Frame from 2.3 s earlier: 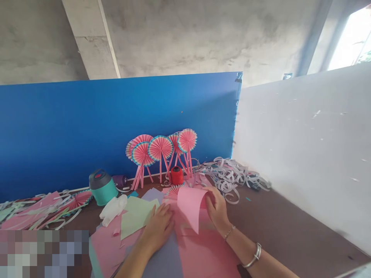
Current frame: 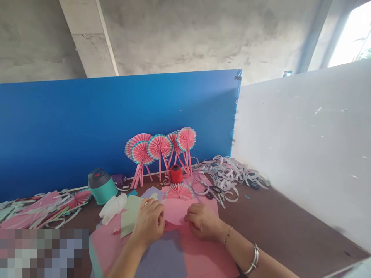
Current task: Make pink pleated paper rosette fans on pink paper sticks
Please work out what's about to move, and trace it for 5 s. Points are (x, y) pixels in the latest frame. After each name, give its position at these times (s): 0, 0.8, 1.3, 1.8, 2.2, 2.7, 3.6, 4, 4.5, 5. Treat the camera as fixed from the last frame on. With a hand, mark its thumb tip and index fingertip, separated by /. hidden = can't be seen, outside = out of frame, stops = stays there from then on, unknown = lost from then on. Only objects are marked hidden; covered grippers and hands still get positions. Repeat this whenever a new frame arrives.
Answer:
left hand: (157, 217)/(162, 220) (163, 227)/(164, 231) (160, 226)/(159, 231) (159, 227)/(158, 230) (157, 226)/(156, 230) (156, 226)/(156, 230) (168, 228)/(177, 222) (170, 235)/(177, 222) (180, 245)/(186, 229) (177, 246)/(177, 226)
right hand: (193, 223)/(185, 224) (194, 225)/(194, 228) (193, 215)/(197, 222) unknown

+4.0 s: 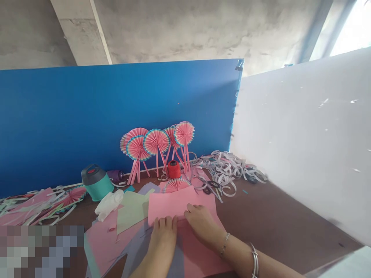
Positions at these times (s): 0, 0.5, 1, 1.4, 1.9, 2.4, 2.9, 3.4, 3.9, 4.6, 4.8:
left hand: (168, 229)/(176, 216) (178, 239)/(184, 223) (175, 240)/(175, 221) (161, 236)/(160, 239) (178, 237)/(180, 233) (163, 245)/(165, 248) (156, 228)/(158, 225) (154, 224)/(154, 228) (153, 226)/(157, 224) (179, 242)/(175, 224) (180, 242)/(174, 224)
right hand: (192, 219)/(188, 221) (190, 224)/(186, 225) (192, 227)/(188, 226) (195, 231)/(190, 228) (192, 224)/(189, 227) (195, 228)/(190, 228) (192, 218)/(189, 219) (190, 212)/(193, 218) (192, 213)/(192, 218) stops

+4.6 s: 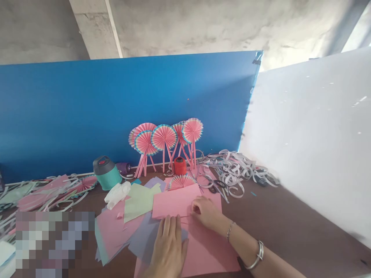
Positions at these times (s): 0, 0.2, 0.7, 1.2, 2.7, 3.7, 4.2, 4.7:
left hand: (182, 237)/(179, 219) (183, 237)/(178, 219) (180, 238)/(177, 219) (179, 236)/(173, 219) (176, 230)/(176, 218) (180, 230)/(180, 216) stops
right hand: (196, 212)/(195, 214) (197, 213)/(196, 215) (197, 212)/(196, 215) (197, 212)/(196, 214) (198, 212)/(196, 214) (197, 211)/(200, 212) (186, 210)/(195, 205) (208, 208)/(213, 202)

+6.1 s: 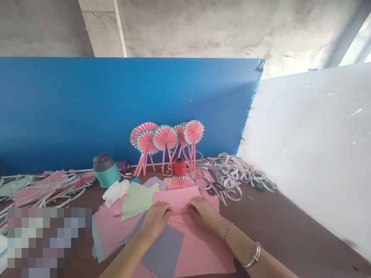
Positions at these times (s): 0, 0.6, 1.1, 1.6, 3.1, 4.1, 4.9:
left hand: (168, 211)/(172, 216) (167, 212)/(172, 216) (169, 225)/(178, 213) (168, 227)/(177, 213) (159, 212)/(160, 218) (161, 232)/(169, 219) (162, 228)/(168, 217)
right hand: (192, 208)/(189, 211) (193, 208)/(190, 210) (191, 219)/(184, 214) (193, 220)/(186, 217) (190, 208)/(189, 212) (184, 221)/(178, 216) (196, 219)/(191, 219)

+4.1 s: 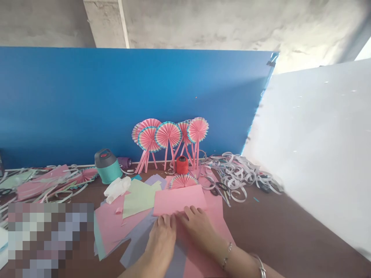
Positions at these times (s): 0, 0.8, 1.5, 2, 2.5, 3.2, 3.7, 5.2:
left hand: (163, 231)/(170, 218) (164, 227)/(170, 216) (161, 218)/(167, 221) (172, 215)/(176, 217) (168, 210)/(175, 213) (165, 221)/(173, 213) (159, 227)/(171, 211) (162, 209)/(168, 212)
right hand: (186, 221)/(180, 215) (198, 219)/(193, 219) (200, 213)/(199, 215) (194, 212)/(194, 215) (197, 207)/(191, 208) (195, 212)/(193, 216) (198, 214)/(193, 213) (196, 205)/(192, 207)

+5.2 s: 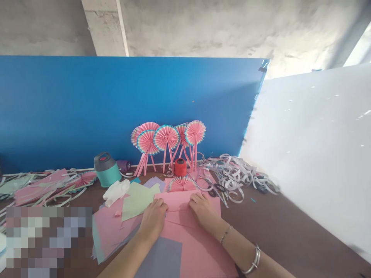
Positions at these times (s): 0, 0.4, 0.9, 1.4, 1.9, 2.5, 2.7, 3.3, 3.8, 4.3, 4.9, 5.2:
pink paper sheet: (178, 201) (178, 201) (178, 201) (176, 197) (181, 200) (168, 187) (166, 184) (162, 183) (160, 181) (155, 178) (158, 181) (158, 181)
black-handled scissors: (220, 193) (220, 193) (220, 193) (220, 193) (220, 193) (220, 193) (219, 192) (215, 189) (223, 187) (186, 195) (181, 206) (180, 206)
left hand: (161, 211)/(167, 214) (164, 221)/(175, 208) (151, 220)/(157, 220) (147, 204)/(152, 193) (174, 194)/(173, 201) (166, 190)/(166, 190) (164, 189)/(164, 190) (161, 188)/(162, 190) (158, 186)/(159, 187) (152, 184)/(152, 184) (154, 185)/(155, 186) (154, 185)/(155, 186)
right hand: (194, 206)/(191, 209) (194, 218)/(182, 209) (202, 215)/(197, 218) (201, 202)/(199, 205) (193, 205)/(187, 206) (219, 190)/(216, 187) (212, 188)/(212, 187) (215, 190)/(212, 185) (226, 182)/(222, 180) (192, 195)/(188, 195) (189, 214)/(184, 211) (187, 215)/(183, 212)

